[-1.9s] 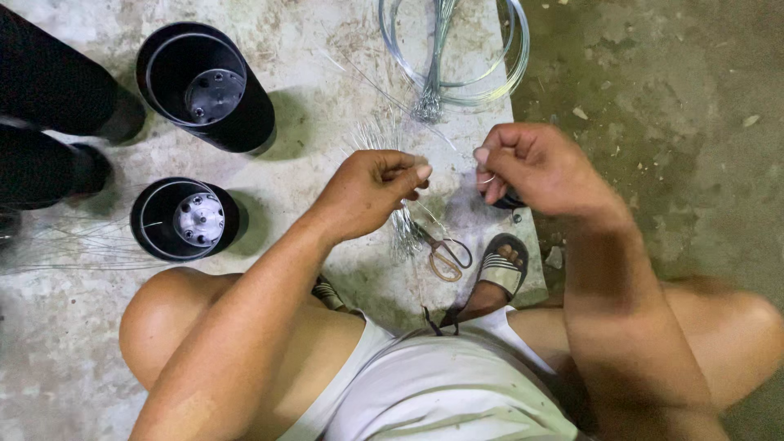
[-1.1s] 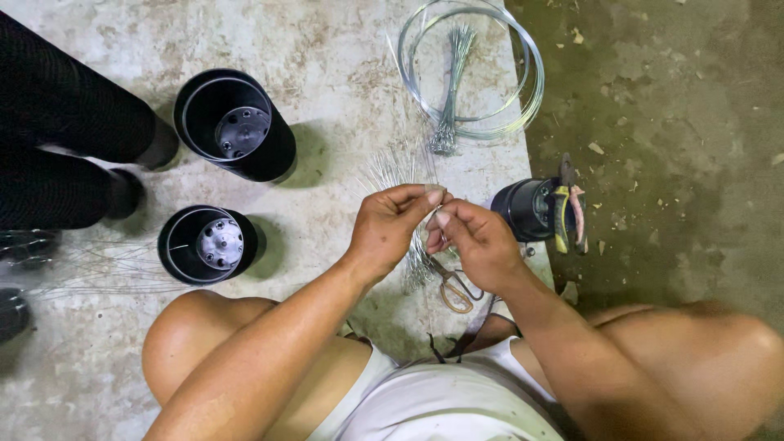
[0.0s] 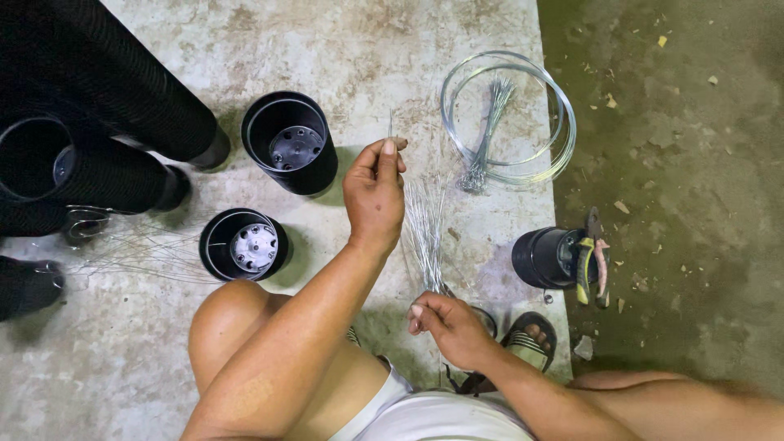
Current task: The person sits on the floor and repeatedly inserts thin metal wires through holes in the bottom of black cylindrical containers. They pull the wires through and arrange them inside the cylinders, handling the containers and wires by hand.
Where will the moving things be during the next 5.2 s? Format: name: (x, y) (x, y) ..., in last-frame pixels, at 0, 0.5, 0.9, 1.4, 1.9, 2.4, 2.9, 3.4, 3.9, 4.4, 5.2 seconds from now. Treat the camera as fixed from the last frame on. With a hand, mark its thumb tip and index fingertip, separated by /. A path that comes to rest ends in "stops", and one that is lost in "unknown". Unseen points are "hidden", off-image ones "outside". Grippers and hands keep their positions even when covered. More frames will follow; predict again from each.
thin wire hanger with hook: (403, 220) (454, 241) (483, 252) (491, 258) (489, 247) (482, 232) (475, 193) (447, 209) (460, 224) (456, 216) (542, 164)
left hand: (391, 145)/(406, 144) (468, 205)/(472, 205) (492, 255)/(500, 249) (492, 264)/(497, 259) (483, 248)/(495, 237) (457, 237)/(460, 232) (459, 217)/(454, 207) (441, 193)/(445, 180) (441, 194)/(448, 186) (437, 188)/(441, 179) (324, 154)/(310, 144)
right hand: (417, 310)/(414, 323) (486, 253)/(490, 219) (513, 262)/(515, 238) (509, 267)/(512, 257) (495, 242)/(504, 247) (569, 225)/(587, 203) (502, 228)/(497, 228) (483, 246)/(476, 249) (505, 241)/(500, 245) (489, 263)/(478, 262) (487, 279)/(481, 272)

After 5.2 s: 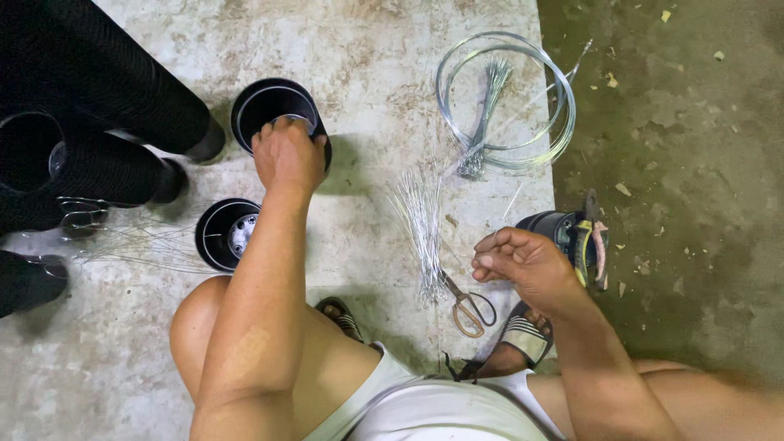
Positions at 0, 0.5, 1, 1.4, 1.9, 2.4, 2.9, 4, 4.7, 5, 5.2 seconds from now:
black plastic pot: (277, 113) (276, 115) (277, 121) (273, 122) (276, 83) (498, 278) (516, 271) (478, 212) (472, 246) (462, 244) (462, 248)
thin wire hanger with hook: (539, 141) (524, 144) (511, 147) (508, 134) (553, 122) (560, 125) (594, 130) (499, 140) (473, 133) (467, 163) (462, 163)
left hand: (321, 141)/(306, 131) (303, 142)/(298, 144) (292, 159)/(284, 157) (293, 148)/(287, 155) (294, 113)/(290, 114) (485, 251)/(476, 257) (472, 255)/(478, 251) (479, 236)/(477, 221) (477, 233)/(475, 231) (469, 250)/(468, 247) (465, 253)/(464, 251)
right hand: (486, 260)/(480, 253) (481, 254)/(470, 242) (478, 253)/(467, 241) (478, 250)/(468, 238) (497, 229)/(491, 213) (508, 213)/(507, 196) (537, 204)/(539, 186) (497, 231)/(496, 211) (482, 244)/(493, 215) (475, 254)/(483, 252) (473, 256)/(479, 254)

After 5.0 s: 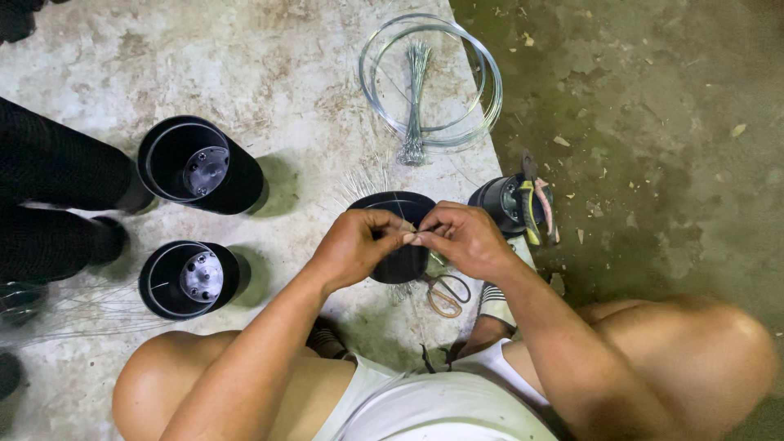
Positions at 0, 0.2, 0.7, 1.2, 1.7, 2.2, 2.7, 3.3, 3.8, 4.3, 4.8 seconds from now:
black plastic pot: (394, 238) (396, 241) (397, 244) (399, 243) (384, 236) (381, 242) (380, 249) (380, 256) (376, 257) (361, 247) (362, 245)
thin wire hanger with hook: (386, 153) (382, 154) (400, 131) (395, 141) (398, 140) (396, 148) (419, 153) (423, 151) (419, 154) (378, 125) (404, 136)
left hand: (408, 240)/(408, 236) (407, 243)/(407, 240) (407, 227)/(397, 220) (412, 228)/(410, 225) (404, 218)/(399, 218) (400, 217)/(393, 213) (411, 226)/(407, 222) (411, 226)/(407, 221) (407, 223)/(404, 223) (376, 200)/(372, 202) (376, 199)/(373, 199)
right hand: (418, 241)/(425, 237) (416, 243)/(422, 240) (416, 235)/(411, 223) (420, 228)/(416, 228) (412, 235)/(412, 234) (405, 245)/(412, 240) (412, 240)/(416, 234) (412, 259)/(410, 256) (399, 252)/(401, 245) (440, 218)/(462, 181) (444, 205)/(437, 204)

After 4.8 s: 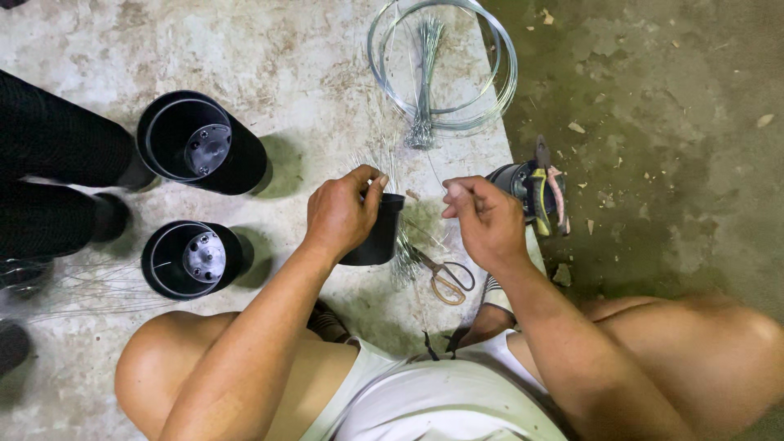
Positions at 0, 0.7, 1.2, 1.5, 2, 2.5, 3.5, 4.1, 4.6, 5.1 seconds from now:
black plastic pot: (369, 229) (380, 225) (378, 222) (380, 227) (382, 226) (390, 219) (386, 219) (412, 166) (414, 172) (414, 198)
thin wire hanger with hook: (414, 116) (427, 111) (432, 101) (423, 106) (423, 106) (413, 103) (405, 112) (430, 106) (434, 110) (414, 122)
left hand: (384, 181)/(381, 182) (332, 144)/(347, 170) (315, 139)/(331, 169) (322, 140)/(336, 171) (324, 140)/(338, 171) (329, 149)/(345, 179) (337, 141)/(349, 163) (413, 209)/(419, 196) (422, 221)/(418, 213) (427, 222)/(417, 208)
right hand: (454, 189)/(446, 188) (454, 189)/(449, 181) (454, 191)/(452, 183) (446, 195)/(443, 187) (447, 191)/(444, 184) (444, 190)/(445, 186) (434, 222)/(431, 208) (433, 213)/(440, 200) (433, 218)/(437, 207) (436, 227)/(439, 213)

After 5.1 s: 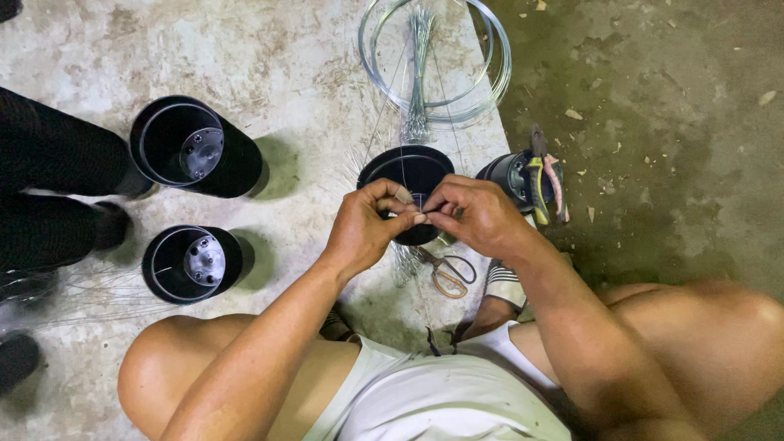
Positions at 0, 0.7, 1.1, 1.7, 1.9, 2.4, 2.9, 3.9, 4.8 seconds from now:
black plastic pot: (407, 194) (407, 219) (403, 223) (394, 232) (390, 232) (396, 232) (370, 247) (370, 201) (269, 243)
thin wire hanger with hook: (402, 116) (404, 125) (401, 127) (403, 125) (402, 125) (400, 130) (356, 182) (350, 174) (272, 194)
left hand: (420, 218)/(410, 203) (423, 215)/(414, 206) (416, 201)/(419, 208) (416, 202)/(409, 202) (418, 204)/(413, 204) (415, 202)/(409, 202) (326, 121)/(329, 102) (329, 135)/(332, 122) (236, 184)/(243, 164)
right hand: (430, 222)/(432, 208) (425, 211)/(424, 207) (425, 214)/(423, 212) (418, 221)/(427, 217) (421, 218)/(432, 211) (426, 230)/(426, 223) (409, 261)/(406, 256) (404, 233)/(405, 229) (373, 244)/(361, 238)

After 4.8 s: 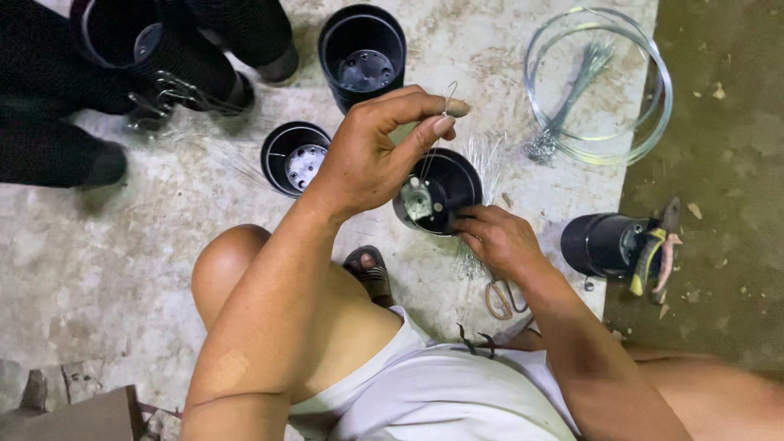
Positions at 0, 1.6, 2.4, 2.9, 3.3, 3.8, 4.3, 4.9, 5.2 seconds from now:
black plastic pot: (437, 191) (249, 190) (315, 171) stops
thin wire hanger with hook: (434, 147) (234, 175) (227, 164) hidden hidden hidden hidden hidden hidden
thin wire hanger with hook: hidden hidden hidden (505, 225) (498, 227) (510, 187) (556, 120) (484, 159) (466, 186)
left hand: (446, 124)/(461, 109) (194, 154)/(190, 151) (214, 183)/(163, 156) (301, 150)/(260, 98) (370, 95)/(351, 42) (451, 154)/(453, 115) (548, 216)/(544, 209) (490, 138)/(500, 138) (473, 125)/(483, 122)
right hand: (462, 236)/(454, 225) (324, 215)/(322, 211) (434, 220)/(428, 209) (517, 259)/(515, 258) (511, 262)/(520, 259) (541, 247)/(547, 248) (594, 223)/(587, 219) (494, 271)/(488, 272) (469, 286)/(464, 286)

